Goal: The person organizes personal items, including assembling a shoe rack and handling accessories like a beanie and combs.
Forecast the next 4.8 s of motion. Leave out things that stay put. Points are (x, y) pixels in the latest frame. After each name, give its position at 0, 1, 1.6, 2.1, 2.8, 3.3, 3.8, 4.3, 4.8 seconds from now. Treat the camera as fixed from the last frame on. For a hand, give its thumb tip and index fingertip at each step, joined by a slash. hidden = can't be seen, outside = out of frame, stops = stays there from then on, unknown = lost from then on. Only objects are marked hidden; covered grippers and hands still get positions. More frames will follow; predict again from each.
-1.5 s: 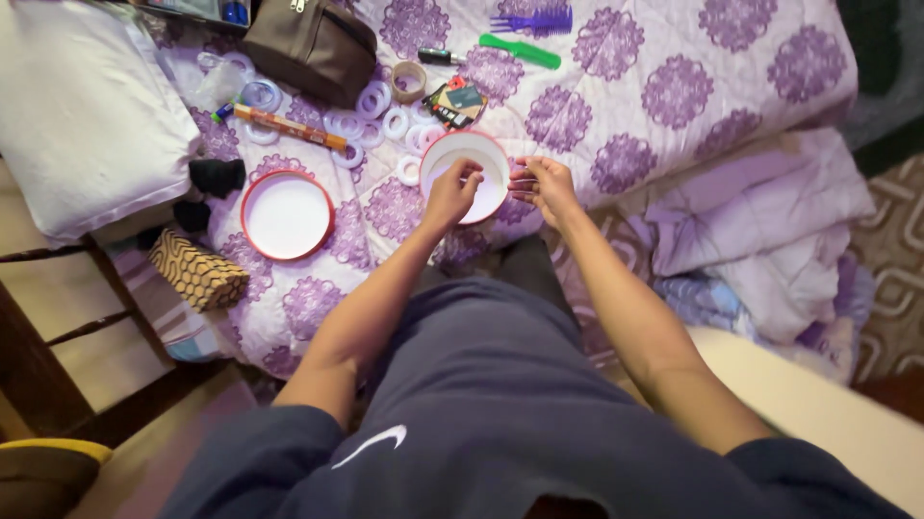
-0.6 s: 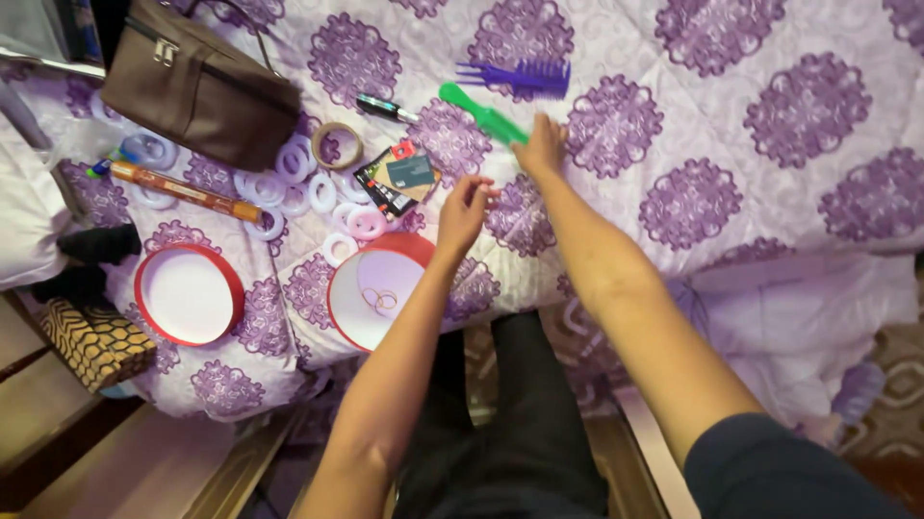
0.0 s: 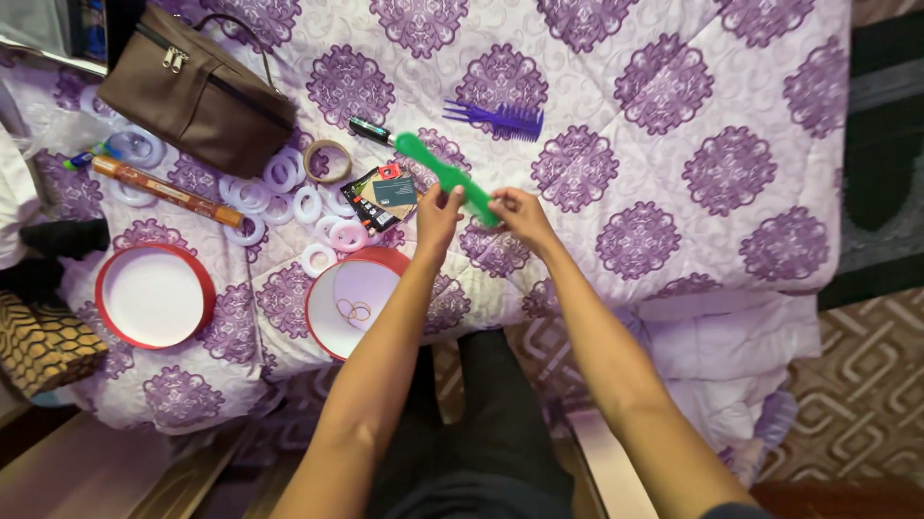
green comb: (449, 179) (450, 203) (508, 277) (588, 360) (862, 448) (871, 423) outside outside outside
purple pronged comb: (495, 117) (481, 153) (538, 286) (599, 390) (901, 479) outside outside outside outside
left hand: (460, 187)/(457, 182) (457, 209)/(461, 208) (515, 289)/(509, 271) (583, 360)/(586, 347) (834, 439)/(833, 439) (891, 411)/(892, 410) outside outside outside
right hand: (490, 204)/(490, 199) (489, 178)/(491, 175) (545, 307)/(538, 292) (580, 400)/(584, 367) (837, 475)/(809, 450) (855, 443)/(843, 408) outside outside outside

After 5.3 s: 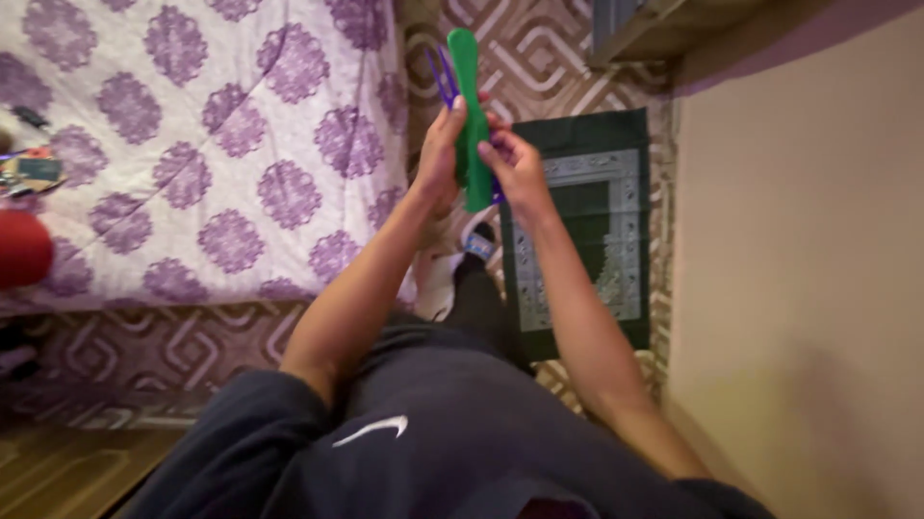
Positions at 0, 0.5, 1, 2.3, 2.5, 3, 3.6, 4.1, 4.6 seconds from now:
green comb: (472, 120) (493, 109) (555, 81) outside outside outside outside outside outside
purple pronged comb: (458, 110) (476, 82) (548, 59) outside outside outside outside outside outside
left hand: (459, 106)/(484, 101) (475, 80)/(510, 80) (540, 81)/(551, 77) outside outside outside outside outside outside
right hand: (480, 148)/(477, 143) (503, 131)/(496, 121) (554, 107)/(555, 96) outside outside outside outside outside outside

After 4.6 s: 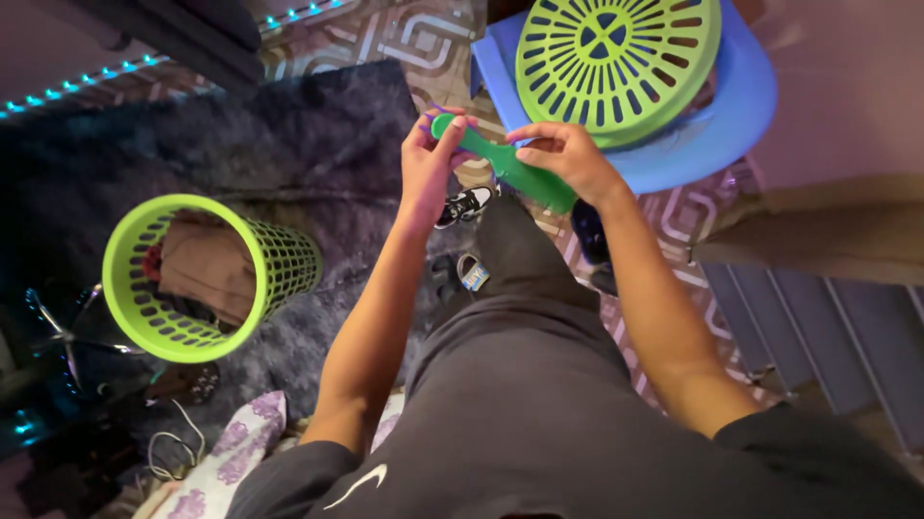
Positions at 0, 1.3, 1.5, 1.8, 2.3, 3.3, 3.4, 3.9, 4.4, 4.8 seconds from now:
green comb: (502, 160) outside outside outside outside outside outside outside outside outside
purple pronged comb: (484, 144) outside outside hidden hidden outside outside hidden hidden hidden
left hand: (457, 120)/(459, 113) outside outside outside outside outside outside (499, 2)/(491, 2) (509, 1)/outside outside
right hand: (518, 157)/(506, 141) outside outside outside outside outside outside outside outside outside

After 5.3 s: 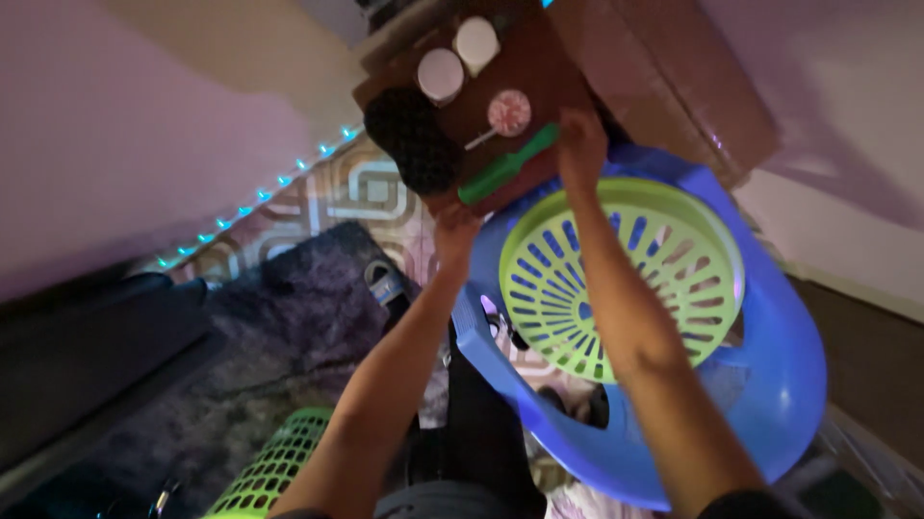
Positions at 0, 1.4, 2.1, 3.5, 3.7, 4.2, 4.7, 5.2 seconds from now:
green comb: (510, 163) (510, 163) (510, 163) (510, 163) (510, 163) (499, 147) (495, 165) (495, 165)
round tub of pink cotton swabs: (510, 112) (521, 110) (523, 102) (506, 103) (492, 108) stops
left hand: (470, 218)/(460, 207) (466, 102)/(445, 44) (500, 61)/(485, 3) (480, 135)/(479, 111) (477, 143)/(472, 109) (467, 210)/(451, 199) (453, 223)/(451, 211) (385, 250)/(397, 213)
right hand: (568, 125)/(566, 114) (530, 127)/(546, 105) (525, 118)/(542, 93) (506, 114)/(527, 90) (534, 108)/(544, 88) (546, 127)/(551, 97) (539, 145)/(543, 131) (421, 235)/(396, 215)

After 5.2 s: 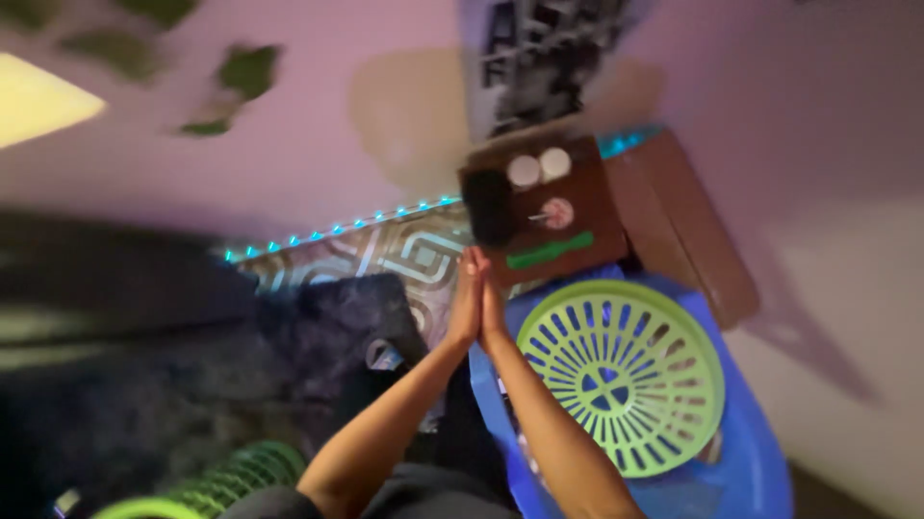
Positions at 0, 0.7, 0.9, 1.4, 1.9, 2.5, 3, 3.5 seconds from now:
left hand: (461, 272)/(475, 251) (222, 353)/(209, 337) (155, 400)/(139, 388) (38, 497)/(42, 499) outside outside outside outside
right hand: (490, 270)/(473, 253) (215, 343)/(203, 340) (143, 379)/(140, 376) (41, 479)/(63, 479) (7, 478)/(43, 483) outside outside outside

